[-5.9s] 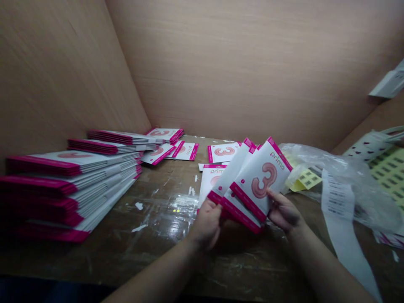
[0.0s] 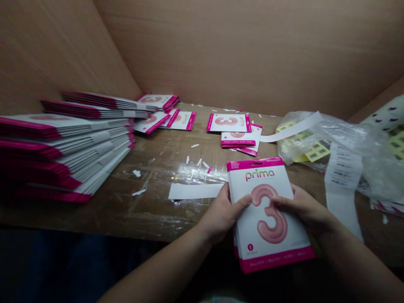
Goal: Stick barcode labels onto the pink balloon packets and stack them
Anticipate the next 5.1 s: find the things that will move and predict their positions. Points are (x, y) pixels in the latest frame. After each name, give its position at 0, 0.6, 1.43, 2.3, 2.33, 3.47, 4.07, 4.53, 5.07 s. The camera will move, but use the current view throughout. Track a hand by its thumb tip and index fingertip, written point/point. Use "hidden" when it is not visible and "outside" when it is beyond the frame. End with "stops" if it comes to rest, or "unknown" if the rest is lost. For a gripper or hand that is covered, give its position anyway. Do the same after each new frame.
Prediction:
stack of pink balloon packets: (268, 215) (242, 187) (238, 180) stops
white paper strip: (205, 191) (211, 180) (212, 169) (212, 169) (212, 169) (212, 169) (212, 169) (271, 175) (236, 168)
long strip of barcode labels: (343, 178) (343, 178) (340, 181) (353, 174) (354, 175) hidden (344, 176) stops
white barcode label: hidden hidden hidden hidden hidden (383, 189) (269, 149) (290, 148) (244, 146)
left hand: (246, 192)/(242, 182) (211, 199)/(211, 181) (276, 161)/(273, 144) (347, 166)/(349, 168) (348, 169)/(349, 168) unknown
right hand: (272, 198)/(263, 188) (241, 178)/(240, 172) (345, 181)/(349, 186) (354, 192)/(349, 186) (354, 192)/(349, 186) (401, 204)/outside (277, 180)/(269, 155) (284, 168)/(293, 138) (243, 183)/(247, 153)

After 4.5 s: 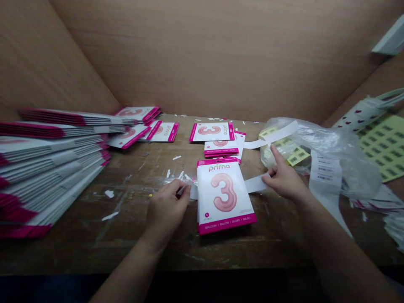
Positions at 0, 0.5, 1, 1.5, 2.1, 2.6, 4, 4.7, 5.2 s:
stack of pink balloon packets: (223, 194) (223, 194) (223, 194) (223, 194) (223, 194) (223, 194) (190, 201) (100, 187) (107, 180)
white paper strip: (252, 184) (218, 180) (218, 183) (220, 184) (219, 186) (215, 185) (192, 187) (114, 178) (114, 177)
white barcode label: (270, 156) (223, 158) (218, 169) (220, 167) (225, 165) (224, 183) (198, 186) (117, 177) (116, 177)
left hand: (188, 187)/(187, 192) (211, 188)/(212, 192) (214, 191)/(215, 192) (217, 194)/(216, 195) (236, 207)/(226, 191) (235, 209)/(228, 194) (157, 194)/(155, 177) (144, 193)/(148, 182) (192, 135)/(193, 139)
right hand: (265, 176)/(272, 145) (225, 196)/(226, 165) (234, 205)/(226, 179) (234, 206)/(228, 178) (241, 198)/(233, 174) (222, 181)/(230, 180) (199, 192)/(195, 186) (224, 130)/(228, 133) (216, 141)/(212, 122)

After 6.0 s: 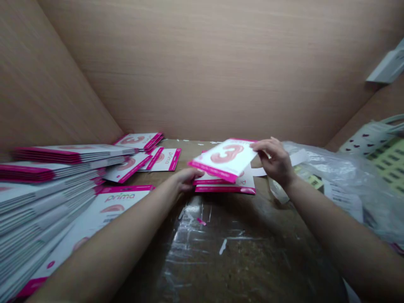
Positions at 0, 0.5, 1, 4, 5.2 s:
stack of pink balloon packets: (225, 167) (214, 195) (197, 259) (112, 269) (226, 265)
left hand: (207, 171)/(211, 172) (214, 188)/(213, 182) (182, 247)/(185, 226) (82, 291)/(104, 257) (210, 254)/(193, 230)
right hand: (257, 153)/(251, 153) (238, 174)/(250, 172) (217, 179)/(235, 175) (241, 109)/(237, 106) (271, 235)/(282, 211)

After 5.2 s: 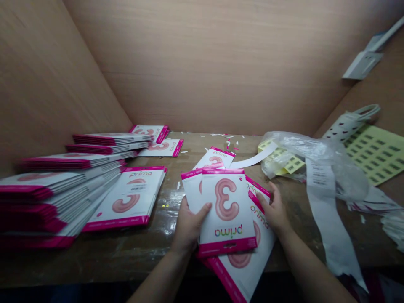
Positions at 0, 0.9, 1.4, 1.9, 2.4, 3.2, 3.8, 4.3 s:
stack of pink balloon packets: (224, 215) (230, 212) (231, 221) (238, 217) (239, 218) (243, 209) (243, 180) (238, 195)
left hand: (212, 202)/(199, 192) (223, 198)/(214, 191) (222, 198)/(212, 192) (221, 195)/(212, 192) (230, 204)/(211, 187) (235, 201)/(219, 188) (231, 215)/(214, 179) (232, 221)/(225, 190)
right hand: (258, 196)/(269, 183) (284, 183)/(286, 176) (269, 191)/(270, 191) (282, 189)/(283, 177) (296, 189)/(290, 184) (253, 218)/(263, 192) (254, 208)/(257, 191) (246, 220)/(242, 198)

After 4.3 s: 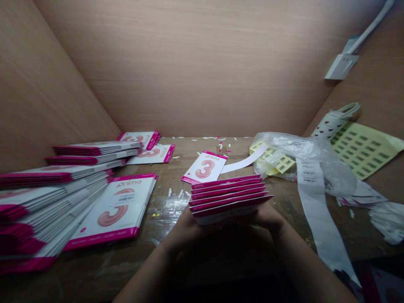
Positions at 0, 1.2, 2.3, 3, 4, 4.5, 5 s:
stack of pink balloon packets: (227, 200) (155, 230) (156, 234) (156, 233) (156, 230) (149, 228) (141, 226)
white paper strip: (246, 161) (237, 167) (245, 165) (246, 163) (254, 165) (244, 158) (234, 199)
left hand: (221, 227)/(214, 196) (146, 226)/(144, 216) (150, 236)/(142, 223) (150, 235)/(140, 226) (154, 232)/(141, 218) unknown
right hand: (236, 225)/(232, 202) (248, 166)/(243, 162) (233, 174)/(231, 173) (240, 162)/(236, 160) (244, 162)/(244, 163) (247, 155)/(245, 156) (203, 199)/(200, 195)

